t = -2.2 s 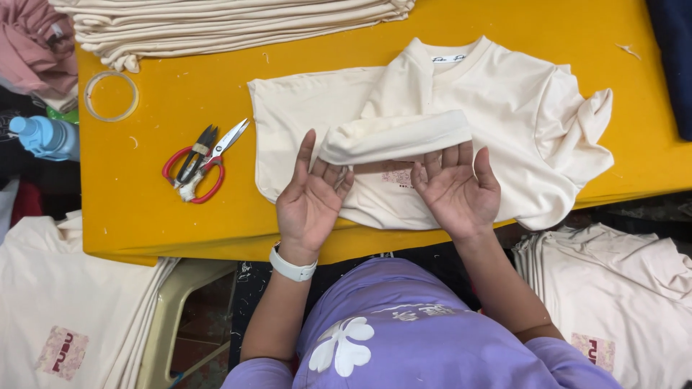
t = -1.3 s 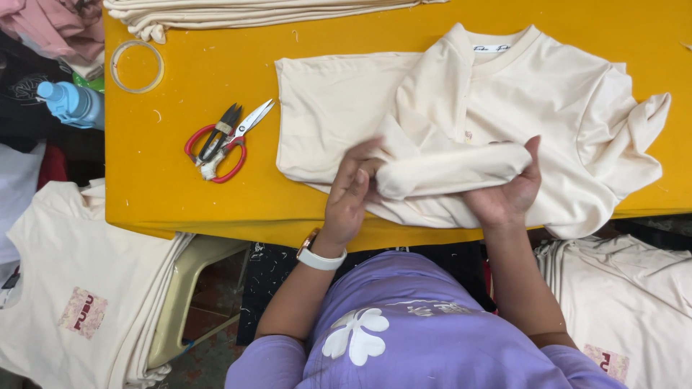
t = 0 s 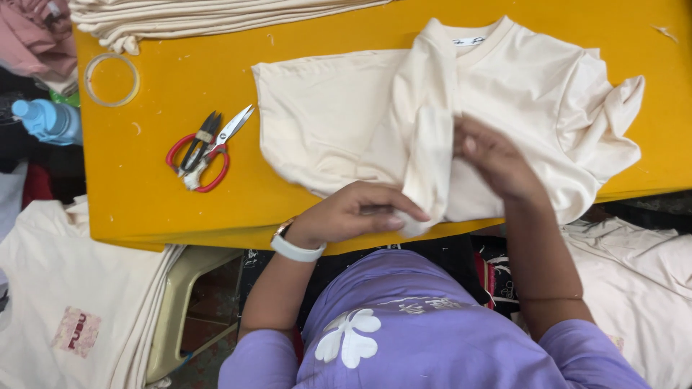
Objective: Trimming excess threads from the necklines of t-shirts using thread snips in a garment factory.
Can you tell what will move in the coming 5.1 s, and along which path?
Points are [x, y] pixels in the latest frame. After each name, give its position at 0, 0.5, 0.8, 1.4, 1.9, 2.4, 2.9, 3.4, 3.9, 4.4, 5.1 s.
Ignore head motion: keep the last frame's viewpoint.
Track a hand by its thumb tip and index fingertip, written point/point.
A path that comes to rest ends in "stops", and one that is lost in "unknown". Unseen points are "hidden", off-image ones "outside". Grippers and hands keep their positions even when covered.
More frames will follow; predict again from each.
cream t-shirt: [470, 119] [455, 127] [451, 132] [458, 124] stops
red-handled scissors: [211, 152] [211, 152] [209, 144] [218, 142] [275, 146] [299, 144] [295, 149] [313, 170] [325, 168] [335, 170] [345, 178]
left hand: [400, 209]/[416, 188] [318, 173]/[330, 155] [202, 166]/[186, 151] [226, 165]/[204, 146] [309, 149]/[281, 135] [328, 143]/[300, 132] [327, 140]/[303, 131] [304, 198]/[307, 162] [316, 190]/[317, 159] [324, 196]/[331, 163] [335, 204]/[339, 173]
right hand: [470, 143]/[458, 126] [476, 121]/[494, 103] [382, 151]/[409, 108] [375, 138]/[395, 126] [355, 140]/[371, 123] [360, 134]/[371, 119] [370, 133]/[380, 120] [378, 134]/[393, 119] [376, 137]/[392, 107] [375, 141]/[391, 103] [375, 149]/[393, 106]

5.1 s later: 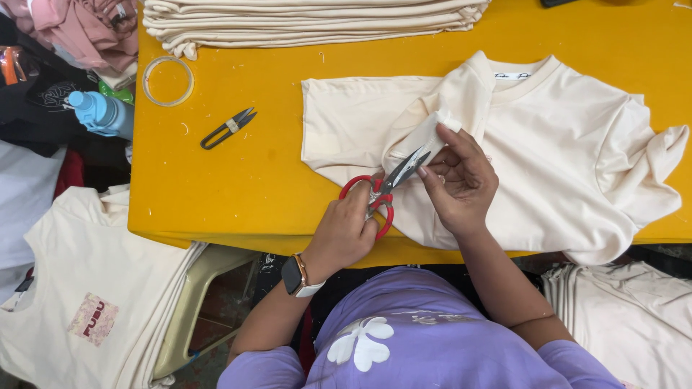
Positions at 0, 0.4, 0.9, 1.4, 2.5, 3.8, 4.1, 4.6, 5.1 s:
red-handled scissors: [382, 192] [382, 195] [387, 193] [350, 171] [378, 198] [352, 180] [357, 175] [342, 193] [270, 165]
left hand: [370, 217]/[376, 187] [369, 219]/[376, 192] [376, 218]/[383, 189] [380, 183]/[367, 159] [366, 224]/[374, 197] [383, 185]/[369, 173] [384, 178]/[368, 167] [382, 192]/[365, 177] [282, 186]/[254, 167]
right hand: [420, 168]/[443, 128] [418, 173]/[439, 133] [417, 176]/[437, 137] [417, 171]/[441, 122] [415, 175]/[435, 135] [408, 171]/[429, 123] [406, 175]/[423, 130] [415, 162]/[427, 121] [417, 165]/[440, 117]

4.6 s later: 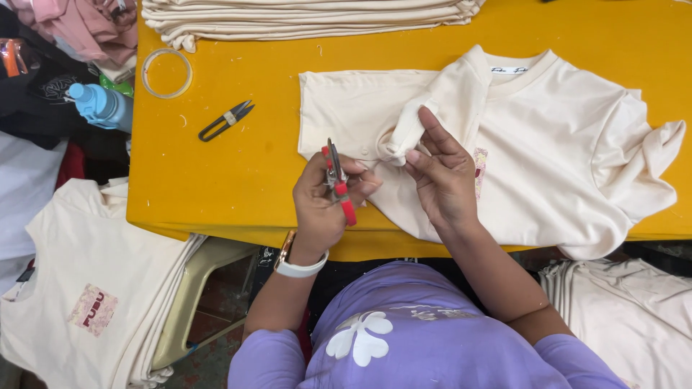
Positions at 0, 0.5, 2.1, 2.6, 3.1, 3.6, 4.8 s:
cream t-shirt: [501, 145] [499, 143] [504, 137] [494, 112] [500, 104] stops
red-handled scissors: [337, 184] [268, 156] hidden [223, 173] stops
black thread snips: [227, 119] [227, 119] [227, 119] [227, 119] [227, 119] [245, 106] [402, 133]
left hand: [376, 182]/[359, 167] [279, 177]/[251, 158] [282, 79]/[247, 20] [412, 213]/[396, 179] [386, 192]/[404, 173] [257, 124]/[244, 105] [401, 139]/[388, 135]
right hand: [410, 155]/[423, 113] [412, 156]/[436, 109] outside [434, 192]/[430, 194] [449, 149]/[448, 138] [411, 134]/[409, 133] [412, 121]/[419, 128]

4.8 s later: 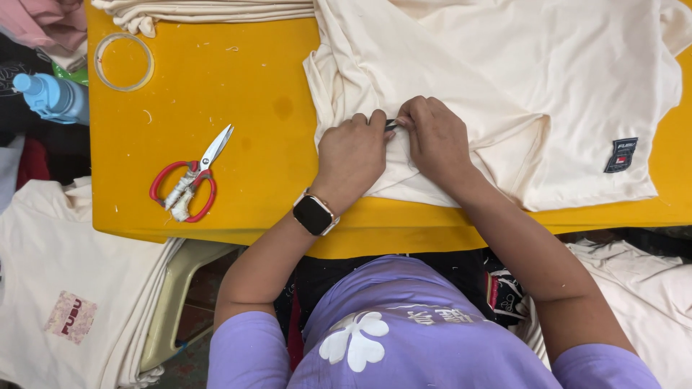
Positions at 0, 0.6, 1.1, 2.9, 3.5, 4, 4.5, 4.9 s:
cream t-shirt: [497, 92] [491, 96] [489, 109] [507, 103] [517, 102] [496, 111] [506, 101] [498, 113]
black thread snips: [389, 125] [208, 154] [247, 138] stops
left hand: [388, 134]/[374, 129] [276, 129]/[259, 107] [273, 140]/[257, 144] [242, 137]/[247, 106] [293, 149]/[292, 101] [310, 174]/[339, 134] [304, 133]/[279, 98] [246, 119]/[221, 91]
right hand: [399, 114]/[406, 120] [430, 170]/[428, 152] [550, 169]/[581, 156] outside unknown

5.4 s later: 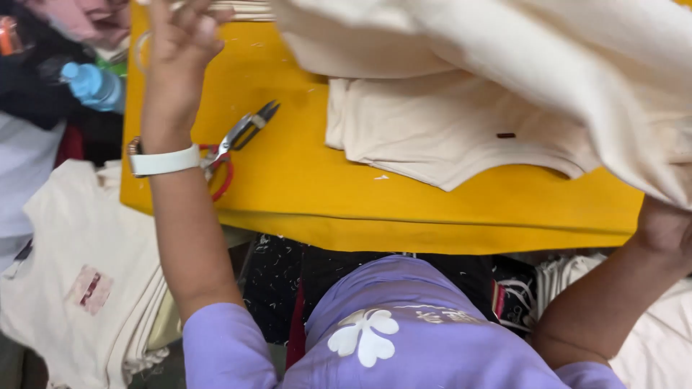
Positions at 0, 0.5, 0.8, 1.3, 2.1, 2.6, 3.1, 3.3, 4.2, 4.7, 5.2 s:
cream t-shirt: [508, 70] [501, 87] stops
red-handled scissors: [220, 158] [224, 154] [227, 159] [317, 171] [438, 181] [421, 169] [469, 141] [461, 138] [465, 156] [451, 139] [403, 143]
left hand: [207, 27]/[192, 0] [207, 167]/[196, 158] [218, 182]/[197, 168] [316, 184]/[307, 160] [415, 207]/[431, 166] [424, 189]/[428, 168] [458, 156]/[466, 138] [453, 157]/[461, 133] [442, 164]/[458, 146] [446, 161]/[447, 141] [377, 160]/[392, 134]
right hand: [652, 185]/outside [485, 171]/[535, 120] [484, 169]/[531, 121] [485, 167]/[531, 124] [477, 174]/[531, 136] [476, 169]/[511, 135] [464, 175]/[498, 134] [464, 171]/[496, 129] [460, 169]/[484, 135] [460, 173]/[478, 134] [465, 170]/[488, 127]

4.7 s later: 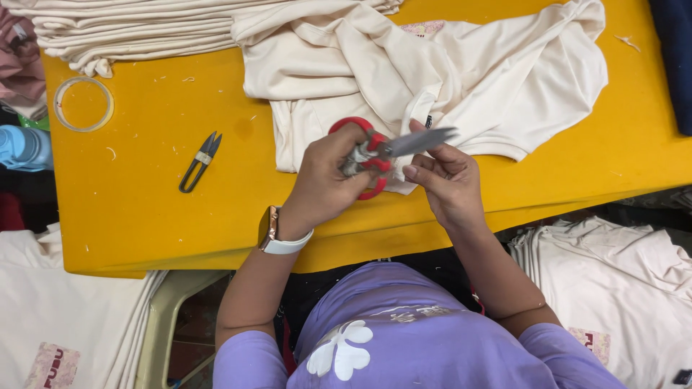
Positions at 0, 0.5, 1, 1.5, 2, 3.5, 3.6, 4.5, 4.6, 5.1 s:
red-handled scissors: [375, 152] [333, 163] [339, 172] [345, 146] [376, 161] [334, 185] [336, 185] [353, 166] [365, 168] [322, 209]
left hand: [386, 168]/[380, 149] [321, 177]/[329, 150] [314, 187]/[332, 161] [356, 170]/[357, 147] [388, 170]/[383, 157] [318, 186]/[326, 171] [319, 186]/[328, 171] [383, 177]/[366, 158] [382, 181]/[371, 165] [343, 218]/[333, 209]
right hand: [407, 173]/[417, 133] [410, 169]/[422, 125] [409, 172]/[424, 128] [407, 170]/[423, 121] [411, 170]/[427, 124] [415, 164]/[438, 115] [415, 164]/[440, 116] [399, 180]/[419, 136] [408, 181]/[413, 138] [416, 160]/[412, 108]

